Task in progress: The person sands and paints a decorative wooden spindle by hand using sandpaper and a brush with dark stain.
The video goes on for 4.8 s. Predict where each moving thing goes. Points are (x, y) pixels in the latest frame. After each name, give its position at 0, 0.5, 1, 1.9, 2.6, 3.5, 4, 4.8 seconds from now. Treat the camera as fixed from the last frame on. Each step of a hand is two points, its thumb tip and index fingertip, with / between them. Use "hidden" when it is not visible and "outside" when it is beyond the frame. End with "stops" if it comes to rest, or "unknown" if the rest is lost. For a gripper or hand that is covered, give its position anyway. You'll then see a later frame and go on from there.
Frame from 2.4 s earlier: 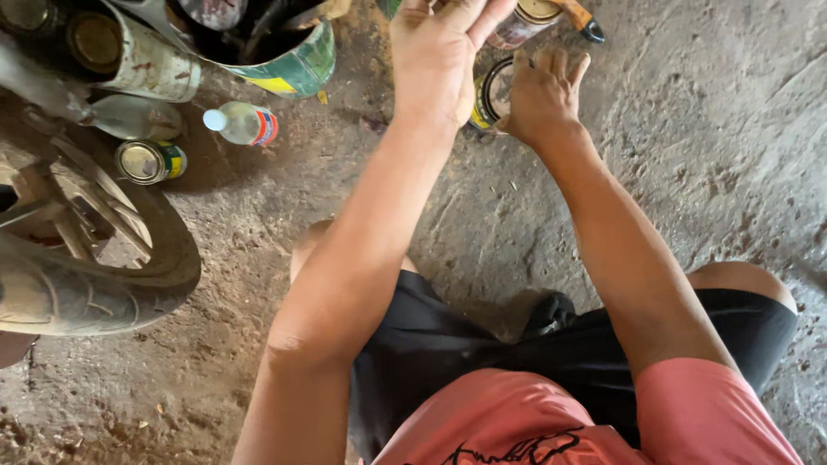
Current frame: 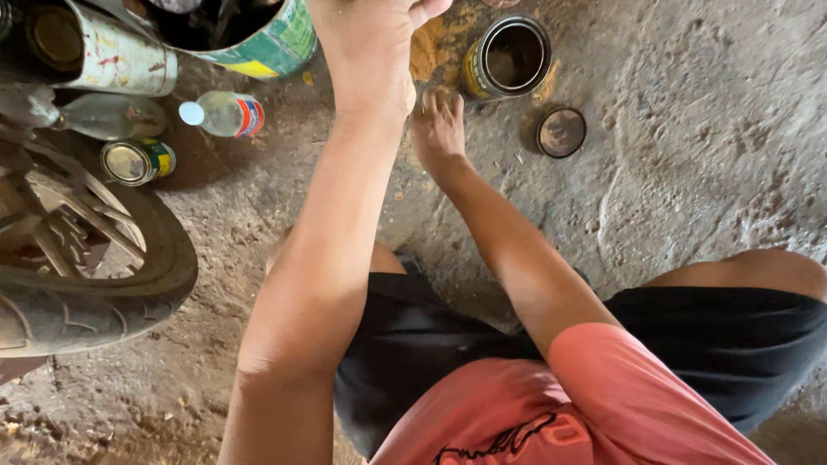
turned wooden spindle: hidden hidden hidden outside outside (487, 7) (471, 11) (469, 16)
narrow paintbrush with orange and black handle: hidden hidden (531, 63) (556, 82) (571, 67) (675, 21) (608, 22) (587, 26)
right hand: (421, 123)/(422, 113) (435, 135)/(431, 125) (546, 66)/(549, 62) (598, 91)/(588, 98) (611, 70)/(612, 67) (727, 19)/(726, 15) (635, 23)/(632, 20) (618, 17)/(616, 18)

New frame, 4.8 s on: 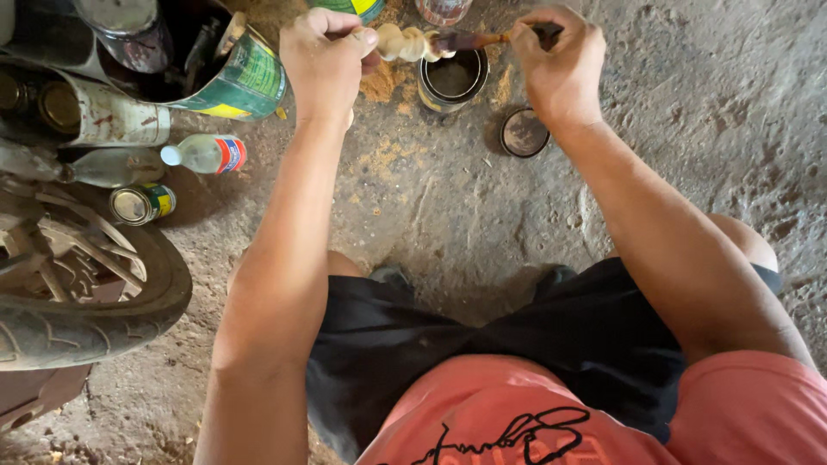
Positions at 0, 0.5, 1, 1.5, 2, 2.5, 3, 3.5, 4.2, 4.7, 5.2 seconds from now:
turned wooden spindle: (393, 44) (390, 41) (386, 44) (387, 48) (386, 47) (387, 44) (395, 54) (393, 58) (392, 64) (394, 61) (392, 53)
narrow paintbrush with orange and black handle: (498, 37) (491, 50) (474, 59) (436, 96) (447, 96) (469, 73) (491, 57) (491, 61) (492, 62) (497, 64) (482, 66)
left hand: (369, 31)/(365, 27) (352, 10)/(347, 30) (346, 12)/(343, 31) outside/(352, 24) (354, 3)/(345, 18) (349, 12)/(332, 37) (348, 17)/(322, 41) (345, 27)/(334, 41) (340, 36)/(336, 31) (336, 39)/(325, 45) (329, 36)/(320, 50)
right hand: (522, 26)/(521, 28) (517, 46)/(516, 44) (494, 63)/(496, 54) (448, 120)/(448, 114) (468, 120)/(452, 108) (485, 73)/(488, 69) (509, 59)/(512, 57) (511, 57)/(508, 60) (517, 58)/(517, 56) (519, 56)/(520, 59) (502, 65)/(507, 66)

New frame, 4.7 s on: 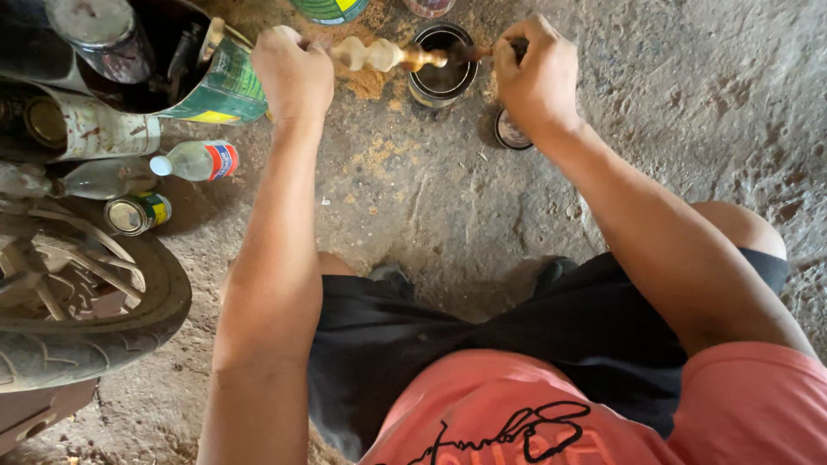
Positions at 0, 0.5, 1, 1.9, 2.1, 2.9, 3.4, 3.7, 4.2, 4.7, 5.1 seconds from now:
turned wooden spindle: (380, 56) (378, 48) (387, 54) (386, 55) (383, 52) (383, 53) (384, 61) (388, 67) (387, 67) stops
narrow paintbrush with orange and black handle: (483, 52) (466, 55) (472, 45) (416, 102) (435, 82) (434, 71) (436, 65) (437, 61) (437, 70) (448, 79) (456, 66)
left hand: (321, 37)/(310, 44) (313, 35)/(306, 50) (328, 34)/(322, 43) (361, 36)/(348, 30) (355, 36)/(354, 32) (364, 47)/(357, 36) (362, 57)/(361, 49) (353, 60)/(366, 61) (351, 65)/(364, 62) (359, 69)/(361, 64) (355, 67)/(356, 65)
right hand: (505, 42)/(505, 45) (487, 52)/(491, 53) (488, 42)/(485, 44) (440, 109)/(433, 107) (451, 91)/(447, 87) (449, 70)/(454, 69) (462, 53)/(459, 52) (462, 53)/(459, 49) (457, 69)/(459, 69) (467, 77)/(467, 74) (475, 66)/(473, 68)

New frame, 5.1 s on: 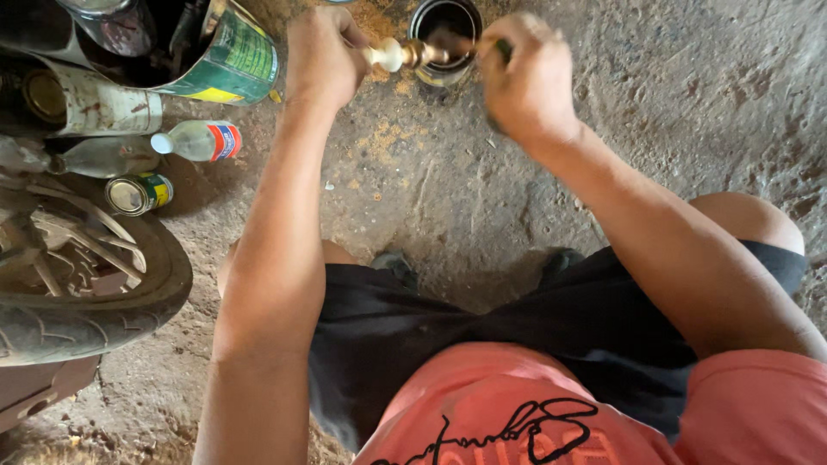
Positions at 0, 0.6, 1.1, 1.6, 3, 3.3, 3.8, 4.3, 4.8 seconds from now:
turned wooden spindle: (398, 54) (395, 45) (395, 35) (396, 28) (475, 69) (508, 81) (552, 31) outside outside
narrow paintbrush with orange and black handle: (469, 46) (461, 59) (476, 18) (497, 18) (529, 28) (544, 42) (575, 27) (602, 14) (625, 2)
left hand: (362, 47)/(364, 44) (362, 48)/(352, 44) (360, 22)/(352, 39) (344, 14)/(336, 13) (472, 42)/(459, 15) (513, 48)/(514, 25) (513, 12)/outside outside (462, 10)/outside
right hand: (489, 47)/(486, 49) (475, 54)/(476, 47) (502, 22)/(502, 16) (518, 18)/(519, 8) (514, 48)/outside (525, 58)/(517, 18) (579, 8)/(589, 1) unknown

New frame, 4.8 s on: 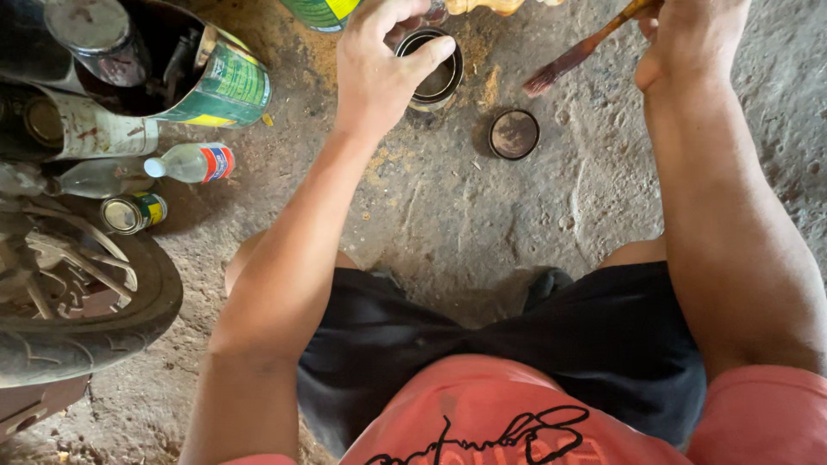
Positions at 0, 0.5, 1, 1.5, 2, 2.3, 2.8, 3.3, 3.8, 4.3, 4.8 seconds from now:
turned wooden spindle: (501, 5) (494, 12) (434, 31) (435, 35) (437, 37) (428, 34) (332, 57) (345, 56) (355, 55) (362, 57) (370, 55)
narrow paintbrush with orange and black handle: (594, 41) (569, 49) (603, 23) (537, 33) (547, 28) (536, 20) (432, 81) (425, 72) (467, 54) (419, 64) (397, 91)
left hand: (444, 45)/(423, 7) (442, 35)/(422, 7) (440, 27)/(425, 20) (444, 40)/(431, 36) (439, 40)/(424, 32) (432, 41)/(415, 34) (308, 16)/(285, 20) unknown
right hand: outside outside outside (563, 38)/(571, 20) (556, 32)/(561, 28) (543, 28)/(544, 23) (429, 79)/(436, 61) (435, 79)/(435, 69) (492, 58)/(493, 42) (444, 58)/(447, 52) (410, 120)/(408, 103)

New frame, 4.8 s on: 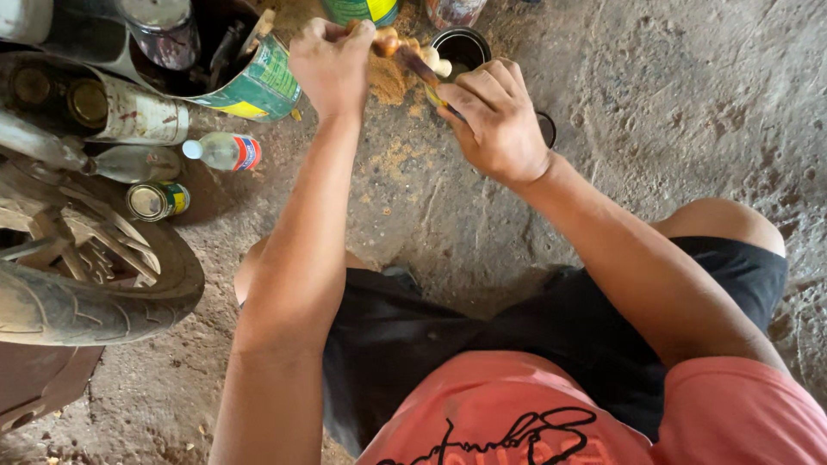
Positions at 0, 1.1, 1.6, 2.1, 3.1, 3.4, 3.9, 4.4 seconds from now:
turned wooden spindle: (402, 49) (403, 66) (400, 71) (392, 77) (402, 71) (404, 71) (409, 71) (363, 54)
narrow paintbrush with orange and black handle: (432, 81) (489, 54) (492, 48) (484, 53) (494, 61) (503, 62) (506, 69) (477, 66)
left hand: (363, 25)/(344, 40) (361, 59)/(364, 48) (360, 63)/(365, 61) (347, 73)/(352, 68) (360, 70)/(360, 68) (366, 70)/(360, 71) (366, 75)/(356, 77) (320, 83)/(320, 105)
right hand: (442, 110)/(443, 93) (507, 47)/(505, 53) (512, 31)/(515, 32) (485, 51)/(497, 52) (514, 53)/(512, 55) (516, 54)/(518, 54) (521, 58)/(520, 59) (492, 53)/(499, 50)

